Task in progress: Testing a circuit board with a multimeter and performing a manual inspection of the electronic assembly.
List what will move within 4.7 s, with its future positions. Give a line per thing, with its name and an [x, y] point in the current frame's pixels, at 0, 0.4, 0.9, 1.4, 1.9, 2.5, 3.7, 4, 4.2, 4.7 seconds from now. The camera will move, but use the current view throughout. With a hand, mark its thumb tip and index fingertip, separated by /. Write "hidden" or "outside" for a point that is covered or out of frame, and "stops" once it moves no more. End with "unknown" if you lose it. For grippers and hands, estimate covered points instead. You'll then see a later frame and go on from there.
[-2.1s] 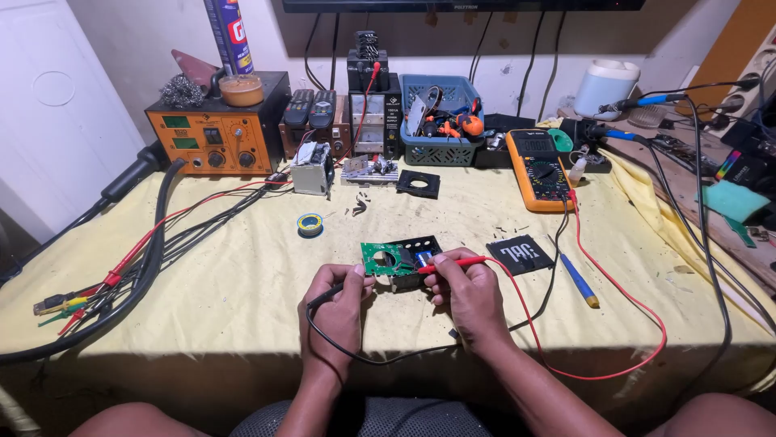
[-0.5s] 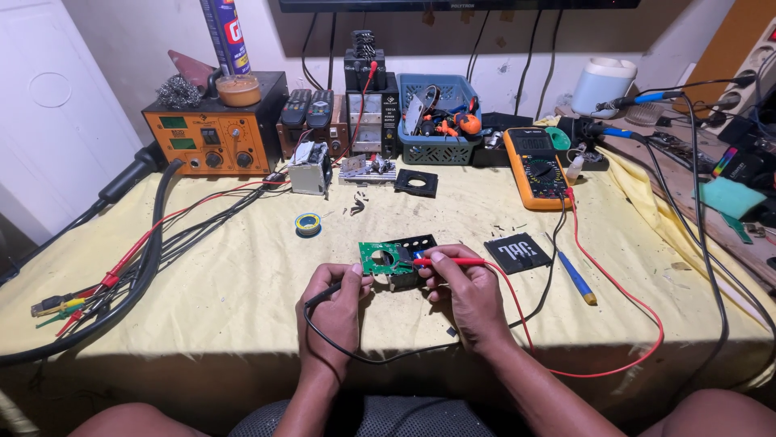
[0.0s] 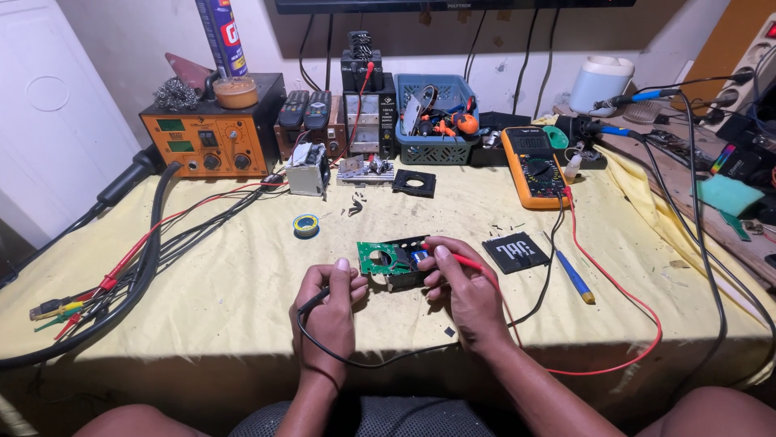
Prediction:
green circuit board: [382, 257] [382, 258] [382, 255] [379, 250] [379, 249] [380, 249] [419, 232] stops
black speaker housing: [409, 266] [404, 265] [409, 260] [411, 261] [410, 262] [412, 261] [430, 267] [425, 265] [411, 253] [411, 253]
red multimeter probe: [451, 255] [430, 265] [427, 266] [434, 268] [434, 269] [436, 268] [459, 262] [468, 261] [473, 256] [470, 272]
black multimeter probe: [316, 299] [318, 279] [327, 274] [329, 279] [329, 278] [327, 276] [381, 256] [359, 253] [350, 257] [424, 275]
left hand: [341, 261]/[355, 279] [336, 256]/[347, 261] [369, 255]/[371, 256] [362, 255]/[367, 248] [358, 256]/[364, 245] [359, 257]/[365, 247] [411, 229]/[420, 227] [380, 222]/[392, 219] [370, 240]/[372, 231] [423, 268]/[428, 221]
right hand: [438, 249]/[424, 243] [406, 271]/[403, 256] [405, 270]/[405, 256] [421, 265]/[408, 253] [422, 265]/[406, 254] [424, 265]/[408, 254] [433, 258]/[430, 240] [443, 257]/[441, 243] [456, 253]/[451, 240] [422, 282]/[428, 257]

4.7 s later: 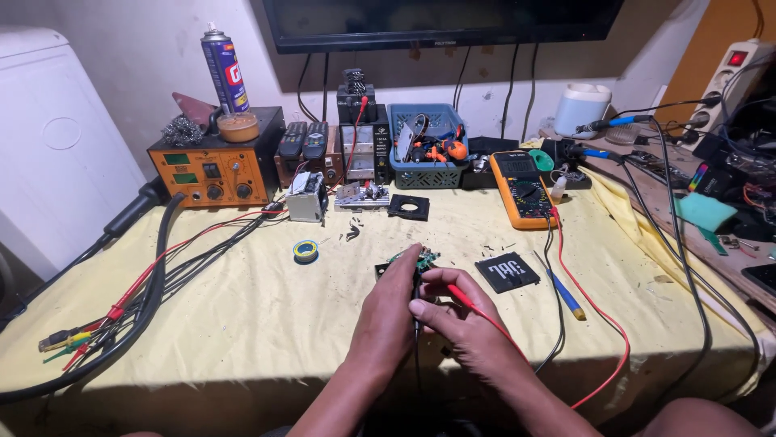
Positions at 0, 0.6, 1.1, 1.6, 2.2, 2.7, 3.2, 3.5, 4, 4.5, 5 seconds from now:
black speaker housing: [386, 272] [405, 285] [405, 280] [402, 283] [403, 288] [398, 288] stops
red multimeter probe: [458, 294] [554, 239] [609, 258] [635, 268] [632, 284] [629, 300] stops
black multimeter probe: [416, 297] [529, 232] [576, 251] [588, 263] [582, 262] stops
left hand: [416, 291]/[420, 245] [412, 303]/[369, 247] [411, 305]/[376, 260] [410, 305]/[377, 259] [410, 306]/[378, 261] [409, 305]/[377, 260] [405, 315]/[377, 261] [404, 315]/[379, 261] [407, 309]/[377, 259] stops
right hand: [415, 304]/[421, 280] [538, 263]/[529, 233] [580, 261]/[598, 248] [635, 262]/[614, 270] [567, 253]/[585, 237] [489, 280]/[510, 249] [456, 253]/[452, 247] [439, 259]/[436, 258] [441, 268]/[437, 262] stops

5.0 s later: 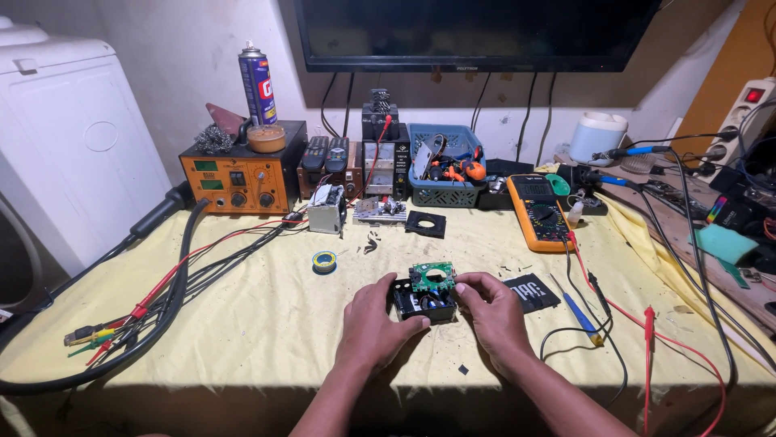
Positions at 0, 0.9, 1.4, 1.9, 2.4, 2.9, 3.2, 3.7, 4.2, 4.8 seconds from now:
left hand: [426, 320]/[392, 275] [426, 322]/[398, 271] [425, 323]/[399, 271] [428, 327]/[397, 275] [428, 327]/[398, 273] [426, 323]/[394, 272] [425, 322]/[393, 271] [425, 318]/[394, 272] [424, 306]/[410, 280] [423, 302]/[415, 298]
right hand: [457, 286]/[451, 281] [457, 288]/[454, 279] [458, 286]/[460, 273] stops

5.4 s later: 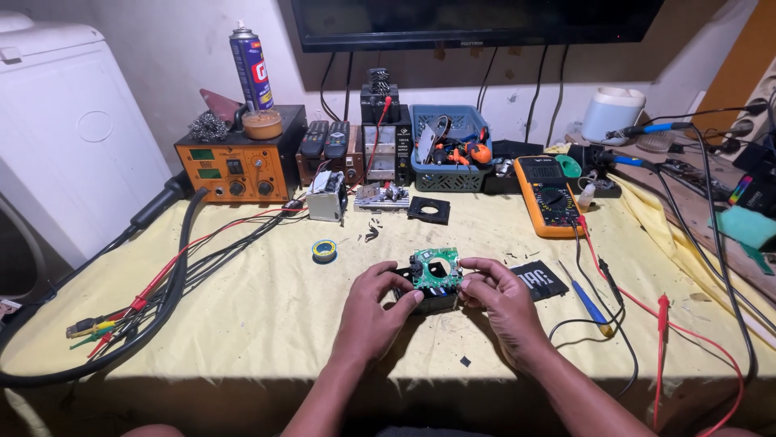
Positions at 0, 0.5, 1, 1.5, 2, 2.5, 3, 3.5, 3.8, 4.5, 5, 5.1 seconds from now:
green circuit board: [435, 268] [433, 281] [426, 285] [422, 278] stops
left hand: [417, 295]/[414, 295] [429, 304]/[406, 260] [418, 302]/[402, 272] [415, 291]/[396, 263] [419, 291]/[393, 257] [419, 292]/[402, 265] [415, 288]/[396, 260] [417, 290]/[391, 262] [415, 290]/[395, 264] stops
right hand: [461, 284]/[458, 263] [461, 288]/[453, 275] [453, 291]/[445, 283] [447, 287]/[443, 282] [444, 283]/[447, 253] [444, 283]/[439, 267] [446, 283]/[445, 265] [449, 282]/[445, 270] [449, 282]/[444, 272] stops

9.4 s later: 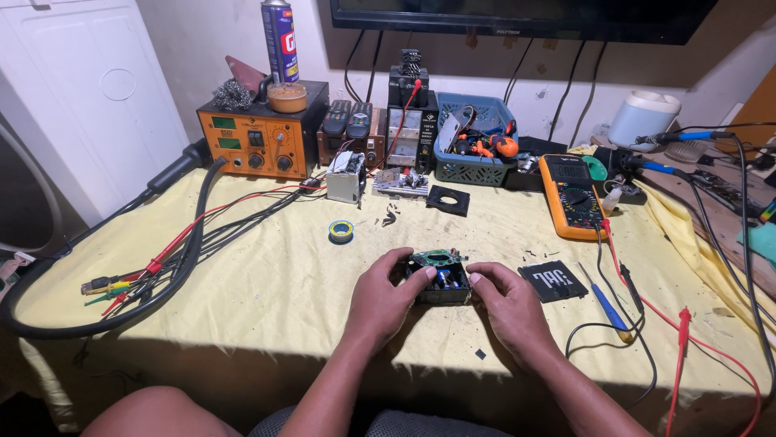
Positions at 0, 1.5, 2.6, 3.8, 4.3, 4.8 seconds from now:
left hand: [431, 269]/[415, 253] [430, 271]/[423, 253] [424, 277]/[421, 251] [425, 285]/[403, 253] [433, 288]/[411, 255] [436, 288]/[413, 256]
right hand: [473, 277]/[462, 271] [478, 270]/[472, 257] [467, 273]/[459, 271] stops

